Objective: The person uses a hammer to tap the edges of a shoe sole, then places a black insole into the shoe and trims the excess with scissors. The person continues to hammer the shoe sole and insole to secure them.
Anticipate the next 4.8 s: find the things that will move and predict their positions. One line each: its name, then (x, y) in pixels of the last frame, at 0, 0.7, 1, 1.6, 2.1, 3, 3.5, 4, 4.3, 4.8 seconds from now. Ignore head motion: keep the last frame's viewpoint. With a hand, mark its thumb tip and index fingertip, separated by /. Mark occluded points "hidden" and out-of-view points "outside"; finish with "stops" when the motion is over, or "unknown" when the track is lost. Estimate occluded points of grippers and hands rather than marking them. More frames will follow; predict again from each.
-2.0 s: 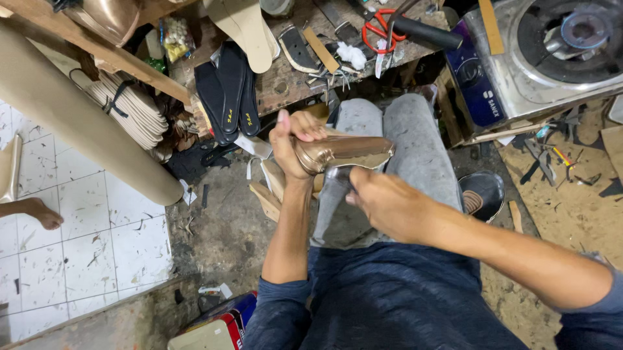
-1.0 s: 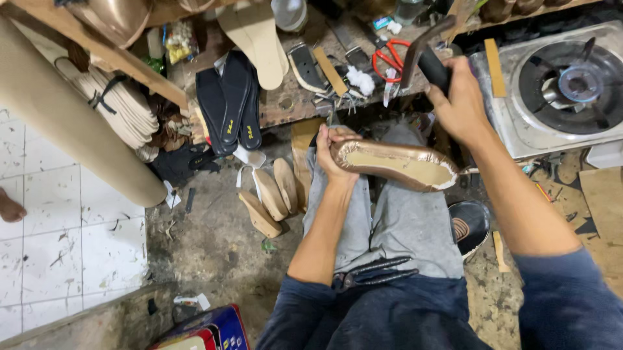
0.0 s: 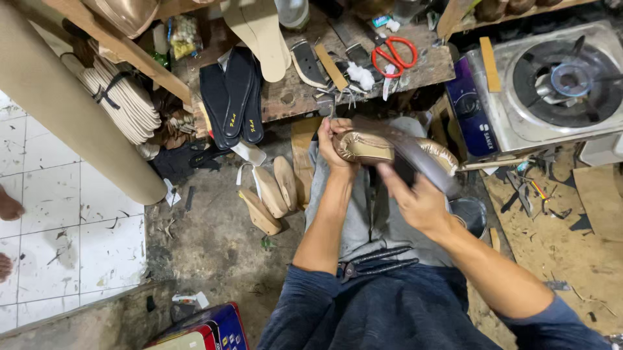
bronze shoe on a wooden last: (391, 152) (396, 153) (400, 146) (397, 149) (393, 154) (375, 158) (362, 154) (378, 158) stops
black-handled hammer: (414, 167) (438, 195) (380, 173) (384, 169) (422, 173) (433, 164) (462, 195) (452, 192) (471, 186) outside
left hand: (321, 119)/(337, 131) (324, 121)/(340, 135) (325, 117)/(339, 128) (325, 119)/(341, 131) (323, 121)/(338, 130) (392, 151)/(356, 140) (381, 161)/(362, 118) (401, 165)/(385, 127) (409, 162)/(400, 119) (407, 163)/(395, 129)
right hand: (382, 172)/(385, 176) (399, 192)/(407, 177) (387, 178)/(390, 161) (379, 182)/(391, 163) (386, 173)/(386, 157) (412, 173)/(415, 166) (449, 182)/(444, 191) (433, 183)/(445, 179) (452, 185)/(464, 171) (599, 264)/(566, 202)

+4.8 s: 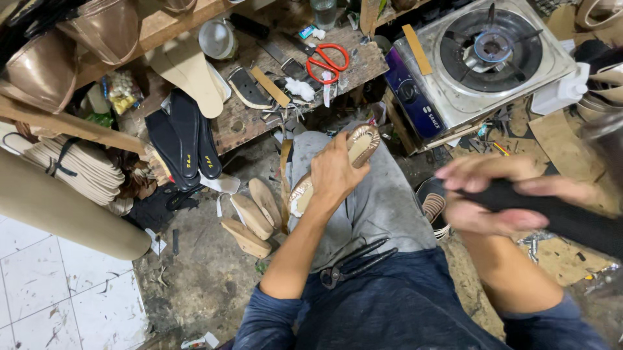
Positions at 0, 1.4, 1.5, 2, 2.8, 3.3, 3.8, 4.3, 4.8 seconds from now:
bronze shoe on a wooden last: (341, 165) (340, 166) (339, 168) (339, 165) (334, 170) (347, 137) (352, 168) (352, 159) (339, 140)
black-handled hammer: (550, 212) (419, 165) (401, 153) (421, 178) (381, 157) (406, 267) (400, 261) stops
left hand: (366, 162)/(345, 133) (365, 161)/(345, 138) (367, 162)/(345, 137) (366, 158)/(343, 133) (366, 163)/(343, 140) (372, 148)/(327, 122) (352, 190)/(329, 163) (306, 144)/(361, 127) (303, 120)/(351, 104)
right hand: (532, 231)/(494, 177) (391, 162)/(393, 153) (389, 162)/(395, 152) (391, 178)/(394, 170) (373, 170)/(382, 164) (413, 243)/(421, 238) (352, 199)/(359, 126) (342, 193)/(373, 136) (343, 209)/(373, 136)

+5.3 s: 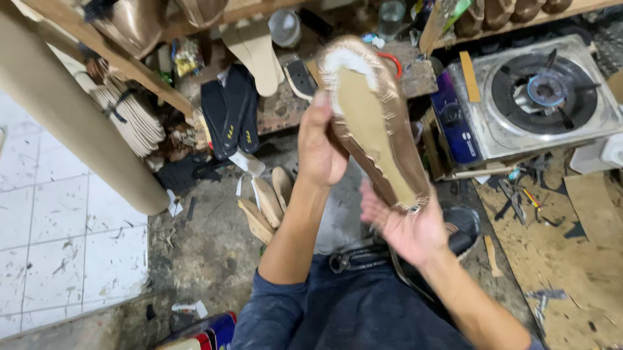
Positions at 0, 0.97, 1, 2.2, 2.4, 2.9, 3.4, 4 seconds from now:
bronze shoe on a wooden last: (372, 124) (358, 139) (358, 139) (355, 148) (346, 157) (382, 161) (388, 168) (359, 153)
black metal pincers: (360, 260) (387, 219) (387, 219) (371, 56) (382, 67) stops
left hand: (322, 100)/(338, 89) (364, 129)/(353, 111) (365, 128)/(354, 110) (365, 154)/(357, 132) (338, 132)/(341, 124) (367, 134)/(376, 115) (360, 127)/(377, 113) (312, 128)/(382, 120)
right hand: (422, 183)/(383, 179) (380, 202)/(365, 206) (382, 201)/(365, 206) (368, 82)/(375, 70) (377, 137)/(371, 122) (409, 178)/(377, 170) (415, 191)/(379, 180) (361, 215)/(370, 170)

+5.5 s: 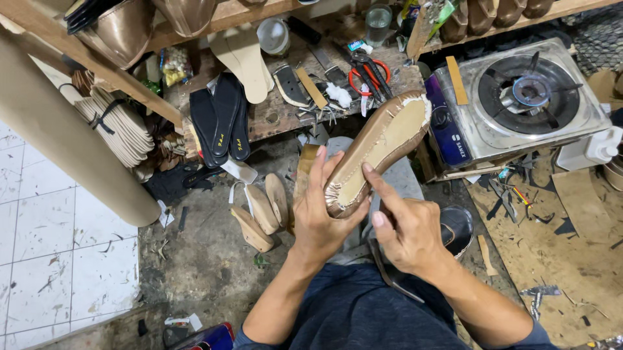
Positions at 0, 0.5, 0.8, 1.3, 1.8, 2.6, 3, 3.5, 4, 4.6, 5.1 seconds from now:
bronze shoe on a wooden last: (378, 154) (370, 158) (371, 166) (365, 166) (366, 164) (369, 163) (365, 163) (369, 161) stops
black-handled hammer: (414, 267) (414, 267) (414, 267) (414, 267) (414, 267) (414, 267) (414, 267) (414, 267) (505, 229) (397, 184) (445, 193)
flat tan strip: (457, 80) (457, 80) (455, 78) (524, 60) (545, 81) (470, 78) (366, 161) (367, 160) (374, 157) (363, 159) (371, 157)
left hand: (369, 195)/(322, 148) (344, 191)/(333, 173) (341, 187)/(342, 156) (328, 161)/(325, 148) (327, 160)/(325, 149) (329, 159)/(325, 147) (317, 159)/(324, 150) (331, 158)/(323, 147) (336, 153)/(329, 145) stops
right hand: (375, 210)/(372, 165) (439, 125)/(423, 126) (451, 99)/(462, 95) (520, 82)/(526, 80) (545, 96)/(548, 96) (494, 107)/(495, 106) (406, 156)/(404, 156) (417, 244)/(407, 206) (444, 224)/(454, 193) (383, 192)/(389, 192) (427, 187)/(428, 186)

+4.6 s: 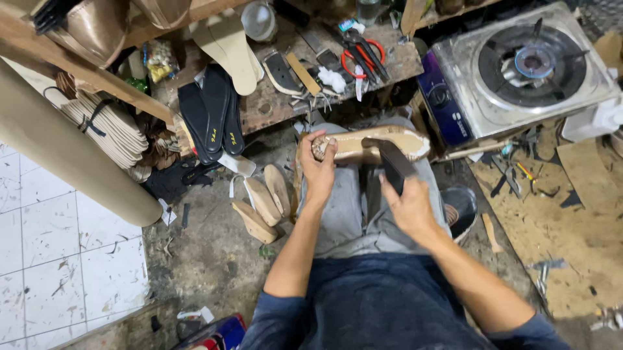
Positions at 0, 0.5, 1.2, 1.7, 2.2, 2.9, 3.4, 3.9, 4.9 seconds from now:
bronze shoe on a wooden last: (370, 146) (371, 145) (377, 144) (377, 147) (379, 147) (382, 140) (392, 145) (387, 149) (382, 157)
black-handled hammer: (397, 170) (450, 177) (371, 172) (372, 194) (412, 261) stops
flat tan strip: (360, 146) (368, 143) (377, 142) (367, 145) (370, 148) (373, 145) (379, 140) hidden hidden
left hand: (334, 141)/(325, 133) (333, 141)/(324, 131) (309, 137)/(326, 132) (318, 137)/(329, 132) (350, 171)/(339, 134) (357, 177)/(334, 147) (359, 185)/(346, 154) (341, 180)/(370, 178) (333, 181)/(390, 176)
right hand: (383, 179)/(389, 178) (427, 171)/(429, 170) (360, 182)/(368, 173) (366, 198)/(370, 191) (412, 208)/(417, 184) (383, 183)/(379, 142) (457, 144)/(477, 93) (410, 102)/(413, 85) (412, 70)/(383, 88)

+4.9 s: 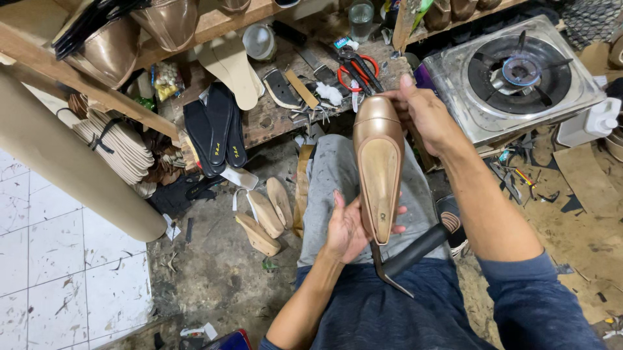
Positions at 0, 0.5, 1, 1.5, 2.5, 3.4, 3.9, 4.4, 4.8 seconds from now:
bronze shoe on a wooden last: (380, 165) (365, 163) (358, 159) (353, 166) (369, 143) (358, 137) (357, 148) (384, 173) (370, 125)
left hand: (333, 190)/(388, 184) (331, 165)/(362, 164) (312, 148)/(344, 140) (305, 124)/(339, 116) (371, 174)/(316, 92) (285, 136)/(297, 132) (291, 145)/(304, 138) (346, 186)/(388, 184) (350, 171)/(348, 144)
right hand: (404, 82)/(378, 100) (374, 169)/(384, 86) (380, 185)/(372, 154) (372, 228)/(371, 199) (365, 169)/(364, 151) (416, 148)/(406, 129) (404, 158)/(412, 154) (397, 128)/(408, 95) (371, 185)/(381, 153)

